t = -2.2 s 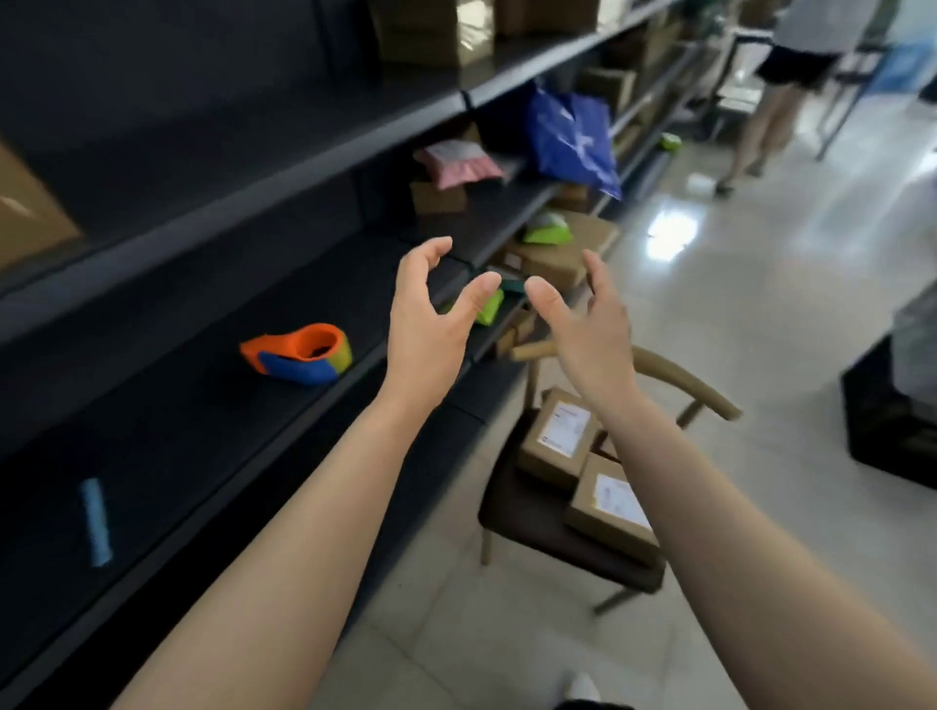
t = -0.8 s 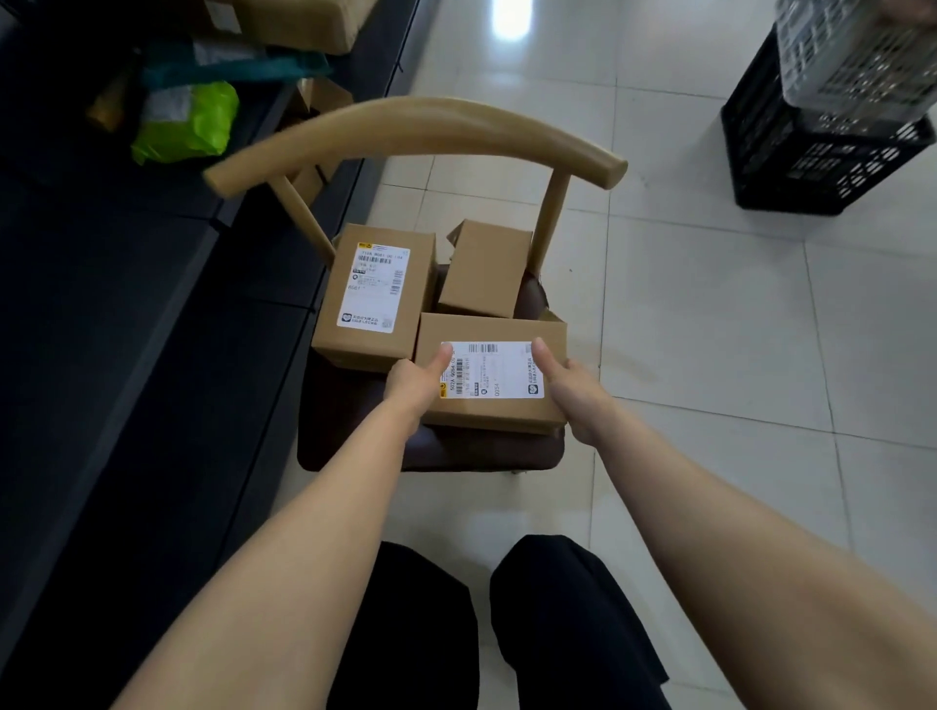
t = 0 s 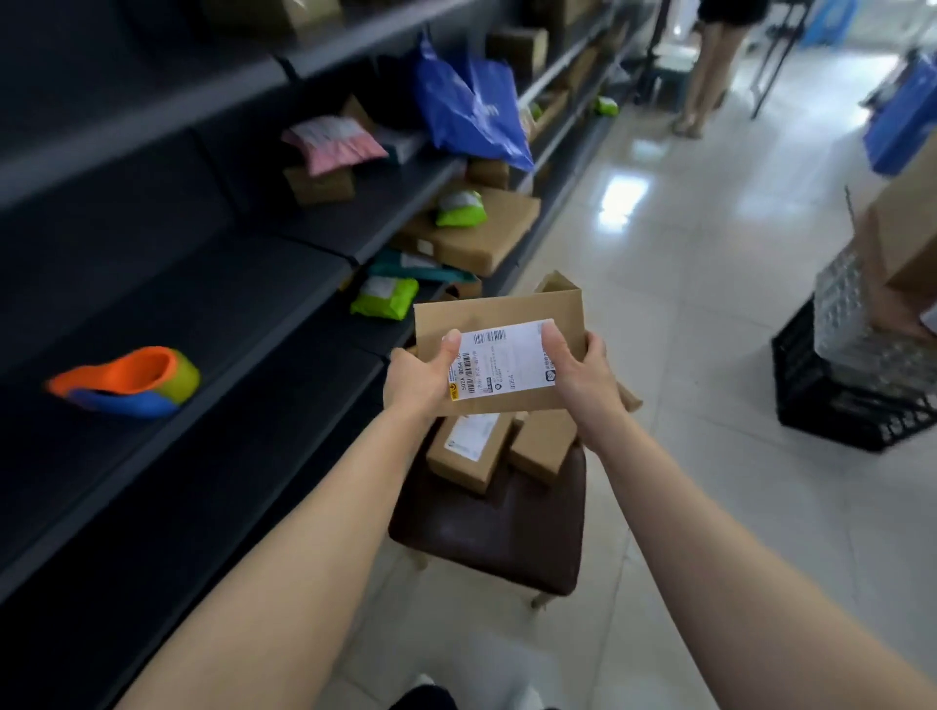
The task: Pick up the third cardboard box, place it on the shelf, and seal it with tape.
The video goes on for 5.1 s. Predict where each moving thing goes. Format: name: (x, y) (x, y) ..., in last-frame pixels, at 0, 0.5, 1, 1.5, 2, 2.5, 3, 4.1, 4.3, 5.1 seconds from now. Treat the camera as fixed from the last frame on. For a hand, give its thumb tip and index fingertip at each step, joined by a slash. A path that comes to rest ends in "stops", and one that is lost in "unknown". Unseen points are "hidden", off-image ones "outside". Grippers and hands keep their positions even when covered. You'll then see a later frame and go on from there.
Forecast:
cardboard box with shipping label: (499, 353) (150, 329) outside outside outside outside outside outside outside outside
orange and blue tape dispenser: (129, 382) (129, 382) (129, 382) (129, 382) (129, 382) (129, 382) (129, 382) (99, 373) (120, 371) (37, 340)
left hand: (454, 328)/(419, 354) (46, 333)/(34, 383) outside outside outside outside outside outside outside outside
right hand: (547, 321)/(568, 327) (199, 270)/(244, 256) outside/(25, 388) (31, 389)/(38, 419) outside/(5, 358) outside/(13, 384) outside/(0, 398) (68, 372)/(56, 385) (96, 407)/(132, 398) (54, 303)/(77, 337)

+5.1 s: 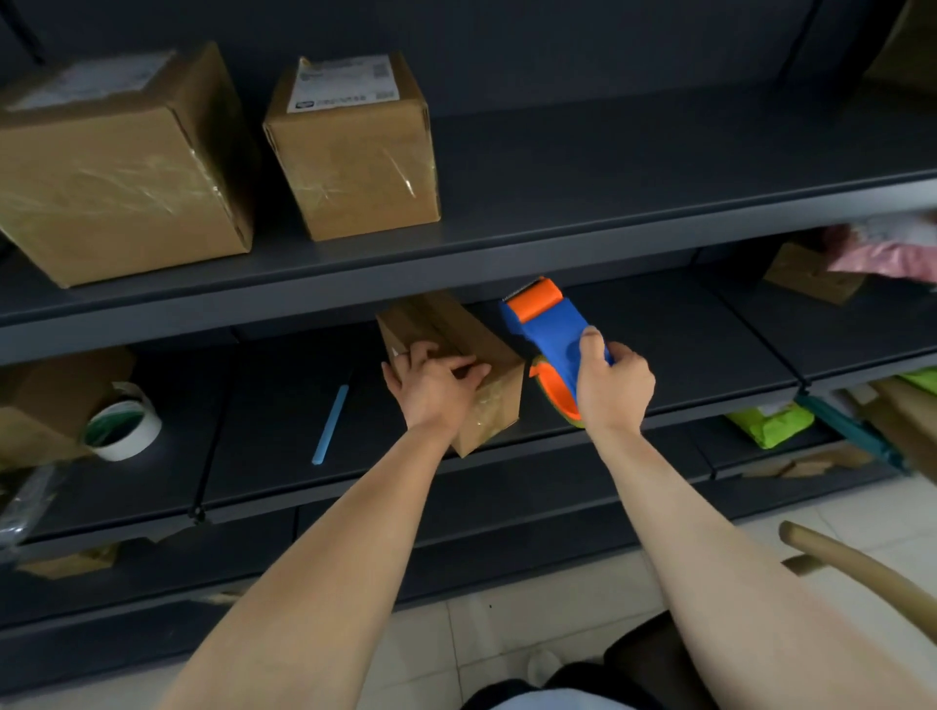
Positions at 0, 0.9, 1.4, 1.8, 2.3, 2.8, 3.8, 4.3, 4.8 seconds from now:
cardboard box with shipping label: (457, 369) (453, 389) (457, 382) (459, 374) (465, 373) (458, 369) (453, 363) (454, 362) (478, 363)
orange and blue tape dispenser: (558, 351) (548, 393) (549, 403) (580, 459) (551, 469) (531, 461) (527, 466) (546, 450) (578, 382)
left hand: (484, 362)/(470, 356) (496, 332)/(493, 350) (464, 323)/(463, 338) (440, 308)/(429, 313) (444, 324)/(419, 303) (482, 350)/(466, 328) (500, 375)/(469, 325) (493, 381)/(469, 326) (440, 394)/(469, 346)
right hand: (593, 330)/(590, 373) (583, 365)/(582, 409) (553, 382)/(577, 418) (581, 431)/(605, 466) (552, 447)/(578, 481) (538, 446)/(561, 479) (523, 437)/(540, 466) (547, 417)/(564, 436) (562, 402)/(581, 385)

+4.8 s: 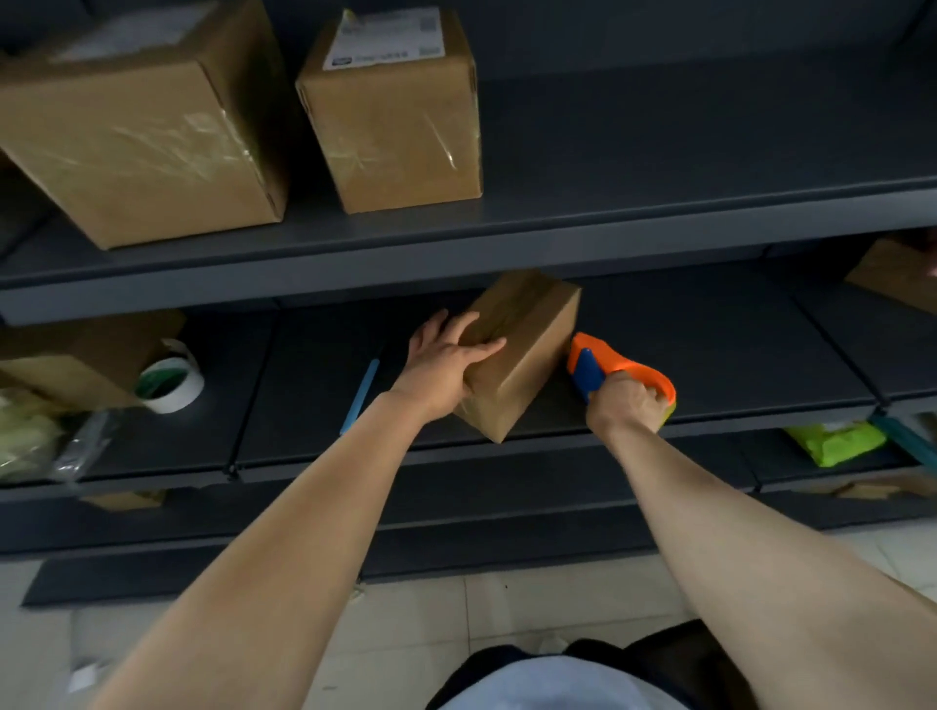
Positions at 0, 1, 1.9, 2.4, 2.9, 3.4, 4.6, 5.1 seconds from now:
cardboard box with shipping label: (512, 351) (515, 370) (504, 390) (504, 390) (487, 374) (482, 368) (481, 363) (487, 363)
orange and blue tape dispenser: (619, 378) (617, 322) (606, 351) (593, 359) (628, 367) (618, 371) (666, 423) (603, 450)
left hand: (470, 380)/(505, 332) (438, 327)/(435, 342) (535, 304)/(542, 328) (521, 335)/(526, 330) (408, 303)/(418, 313) (430, 313)/(424, 308) (503, 335)/(467, 307) (547, 349)/(491, 331)
right hand: (599, 398)/(622, 382) (623, 328)/(632, 345) (619, 306)/(630, 353) (594, 311)/(607, 350) (609, 327)/(643, 361) (598, 330)/(633, 364) (648, 384)/(677, 417) (586, 410)/(619, 439)

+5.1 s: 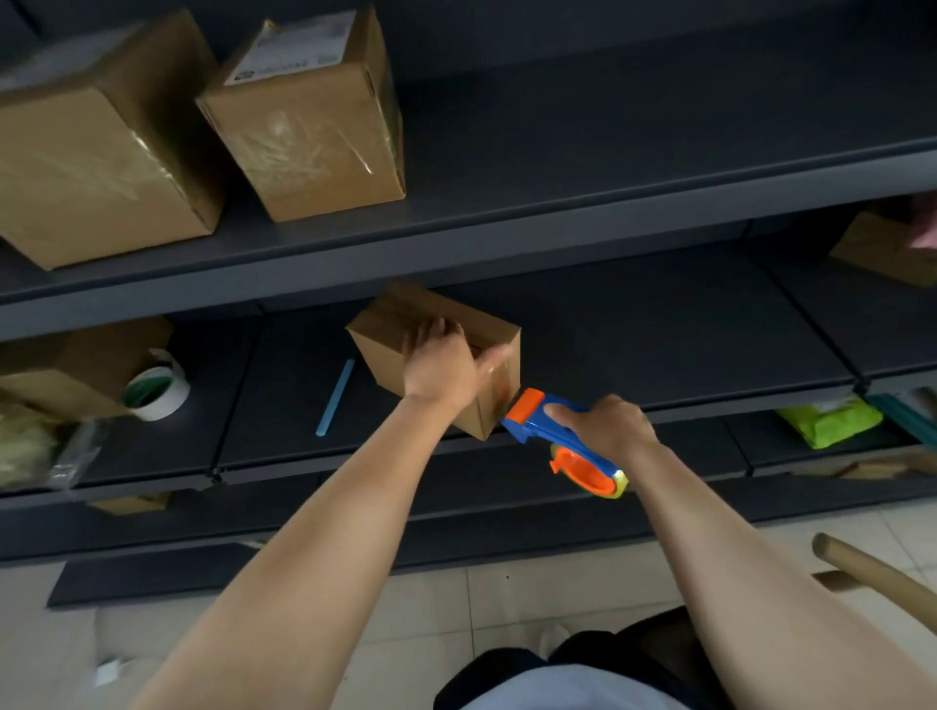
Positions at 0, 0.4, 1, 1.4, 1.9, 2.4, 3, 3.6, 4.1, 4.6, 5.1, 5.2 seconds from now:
cardboard box with shipping label: (439, 360) (452, 353) (451, 371) (453, 374) (461, 369) (452, 371) (428, 370) (452, 373) (456, 374) (471, 368) stops
orange and blue tape dispenser: (567, 441) (583, 415) (562, 361) (554, 359) (600, 447) (574, 418) (462, 365) (495, 346) (551, 364) (621, 411) (670, 437) (673, 444)
left hand: (503, 343)/(453, 327) (497, 325)/(470, 336) (420, 302)/(414, 320) (444, 302)/(445, 283) (453, 292)/(449, 282) (499, 315)/(463, 308) (358, 319)/(366, 350) (410, 321)/(403, 292) (422, 325)/(416, 293) (425, 318)/(409, 284) (512, 342)/(473, 305) (512, 340)/(470, 304)
right hand: (547, 402)/(584, 429) (553, 371)/(606, 396) (510, 307)/(580, 319) (508, 297)/(581, 324) (569, 395)/(624, 437) (538, 360)/(591, 398) (426, 321)/(480, 329) (457, 295)/(507, 321) (499, 314)/(549, 342) (582, 367)/(647, 391) (633, 387)/(691, 430) (630, 400)/(695, 437)

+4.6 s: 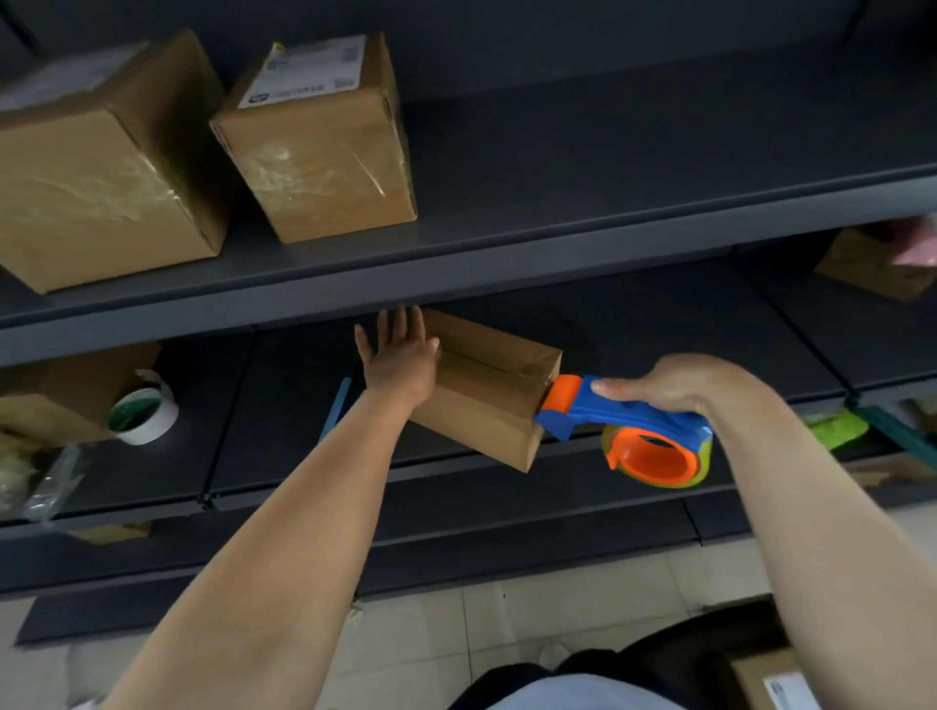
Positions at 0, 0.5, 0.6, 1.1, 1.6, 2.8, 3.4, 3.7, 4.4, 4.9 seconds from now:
cardboard box with shipping label: (476, 386) (467, 385) (467, 384) (463, 380) (462, 374) (462, 379) (457, 382) (458, 385) (459, 386) (457, 378)
orange and blue tape dispenser: (630, 429) (678, 455) (680, 461) (590, 442) (580, 424) (620, 379) stops
left hand: (427, 336)/(410, 302) (516, 359)/(474, 322) (516, 358)/(472, 321) (541, 389)/(479, 335) (532, 385)/(478, 328) (476, 356)/(459, 328) (479, 344)/(398, 312) (425, 334)/(384, 352) (374, 330)/(382, 371) (374, 349)/(371, 353)
right hand: (590, 386)/(655, 408) (643, 405)/(699, 447) (639, 418)/(703, 454) (554, 402)/(608, 419) (543, 393)/(593, 394) (494, 363)/(529, 346) (484, 342)/(532, 339) (500, 346)/(531, 335) (506, 338)/(524, 343) (492, 358)/(520, 337)

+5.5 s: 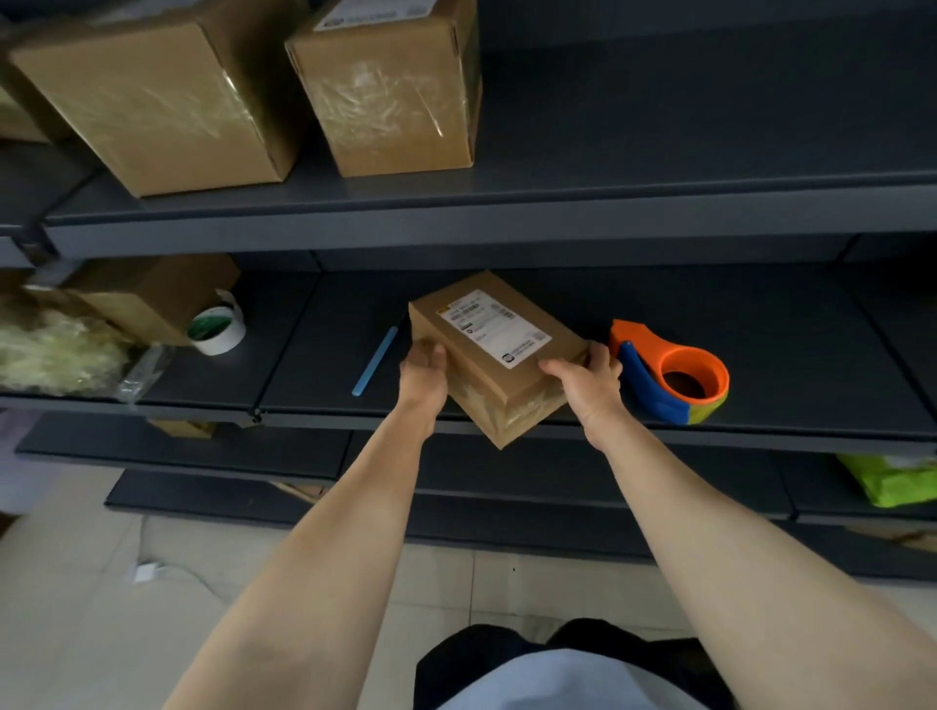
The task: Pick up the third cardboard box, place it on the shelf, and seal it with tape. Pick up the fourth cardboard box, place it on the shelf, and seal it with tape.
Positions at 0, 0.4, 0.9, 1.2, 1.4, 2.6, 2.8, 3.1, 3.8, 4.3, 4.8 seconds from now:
cardboard box with shipping label: (498, 356) (497, 352) (486, 377) (467, 437) (470, 494) (733, 70) (719, 52) (722, 56) (654, 26) (689, 63) (689, 63)
left hand: (436, 342)/(421, 335) (502, 377)/(466, 354) (472, 428)/(413, 368) (442, 509)/(381, 432) (434, 583)/(363, 477) (635, 225)/(496, 57) (644, 178)/(520, 34) (674, 129)/(561, 28) (622, 56)/outside (804, 133)/(766, 4) outside
right hand: (542, 355)/(583, 337) (517, 377)/(555, 350) (498, 411)/(545, 368) (482, 489)/(544, 424) (485, 560)/(565, 478) (748, 187)/(922, 29) (732, 144)/(864, 19) (755, 93)/(839, 22) (680, 36)/outside (898, 88)/outside outside

